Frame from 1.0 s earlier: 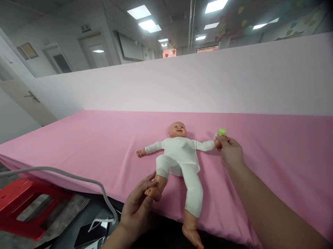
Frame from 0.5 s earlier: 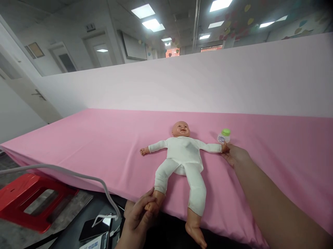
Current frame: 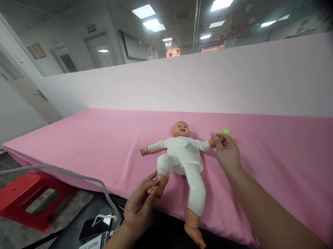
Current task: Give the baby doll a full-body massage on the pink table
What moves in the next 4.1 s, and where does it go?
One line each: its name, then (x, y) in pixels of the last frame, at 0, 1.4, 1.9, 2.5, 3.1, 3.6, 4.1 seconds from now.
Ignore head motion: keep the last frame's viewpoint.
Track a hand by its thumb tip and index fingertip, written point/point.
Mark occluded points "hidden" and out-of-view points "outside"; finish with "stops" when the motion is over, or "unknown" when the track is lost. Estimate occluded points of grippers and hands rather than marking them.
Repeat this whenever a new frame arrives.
left hand: (152, 193)/(156, 182) (150, 211)/(154, 199) (155, 192)/(158, 181) (171, 173)/(174, 164) (150, 211)/(153, 198) (149, 225)/(152, 203) (141, 200)/(143, 195)

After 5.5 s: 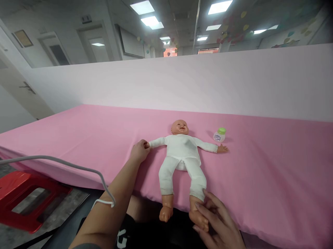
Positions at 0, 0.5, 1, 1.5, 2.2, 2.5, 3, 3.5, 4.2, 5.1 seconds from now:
left hand: (151, 148)/(148, 146) (145, 139)/(144, 140) (154, 133)/(153, 131) (177, 145)/(178, 140) (145, 137)/(146, 138) (145, 137)/(146, 138) (163, 136)/(162, 132) (177, 146)/(179, 143) (150, 135)/(150, 136) (176, 146)/(178, 139)
right hand: (199, 223)/(197, 205) (222, 218)/(212, 196) (215, 192)/(205, 176) (195, 170)/(189, 160) (205, 211)/(198, 193) (201, 216)/(194, 199) (207, 197)/(199, 181) (193, 174)/(189, 163) (201, 214)/(193, 195) (199, 177)/(193, 163)

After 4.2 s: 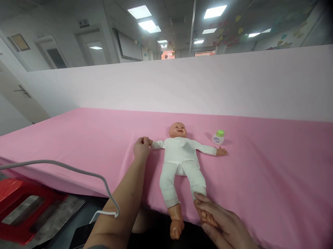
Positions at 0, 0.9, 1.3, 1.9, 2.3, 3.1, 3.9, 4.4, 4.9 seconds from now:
left hand: (147, 138)/(148, 139) (174, 149)/(176, 143) (173, 148)/(174, 142) (145, 139)/(146, 139) (145, 139)/(145, 140) (172, 148)/(174, 143) (145, 141)/(145, 141) (154, 138)/(153, 137) (171, 149)/(173, 144)
right hand: (202, 224)/(193, 203) (199, 184)/(192, 169) (195, 177)/(189, 165) (200, 219)/(194, 203) (201, 217)/(194, 201) (194, 169)/(190, 159) (202, 215)/(195, 199) (203, 207)/(196, 189) (192, 173)/(187, 163)

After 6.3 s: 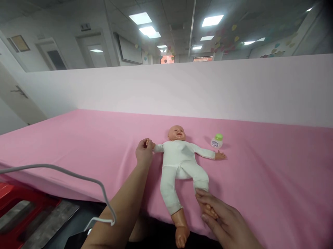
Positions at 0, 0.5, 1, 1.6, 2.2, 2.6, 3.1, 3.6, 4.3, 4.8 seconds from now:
left hand: (151, 142)/(150, 141) (173, 152)/(174, 147) (160, 144)/(160, 140) (145, 143)/(145, 142) (171, 152)/(172, 147) (167, 150)/(168, 145) (145, 142)/(146, 142) (144, 144)/(142, 142) (148, 145)/(148, 140) (172, 152)/(172, 145)
right hand: (203, 214)/(196, 198) (189, 182)/(184, 172) (200, 200)/(192, 184) (201, 227)/(192, 213) (192, 187)/(185, 177) (198, 192)/(190, 180) (200, 229)/(190, 212) (197, 238)/(187, 220) (212, 193)/(207, 193) (199, 163)/(196, 163)

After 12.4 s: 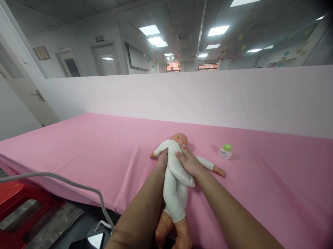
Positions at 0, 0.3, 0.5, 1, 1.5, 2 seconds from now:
right hand: (177, 151)/(180, 144) (177, 153)/(180, 146) (177, 154)/(180, 146) (175, 155)/(179, 146) (171, 157)/(177, 146) (173, 159)/(175, 148)

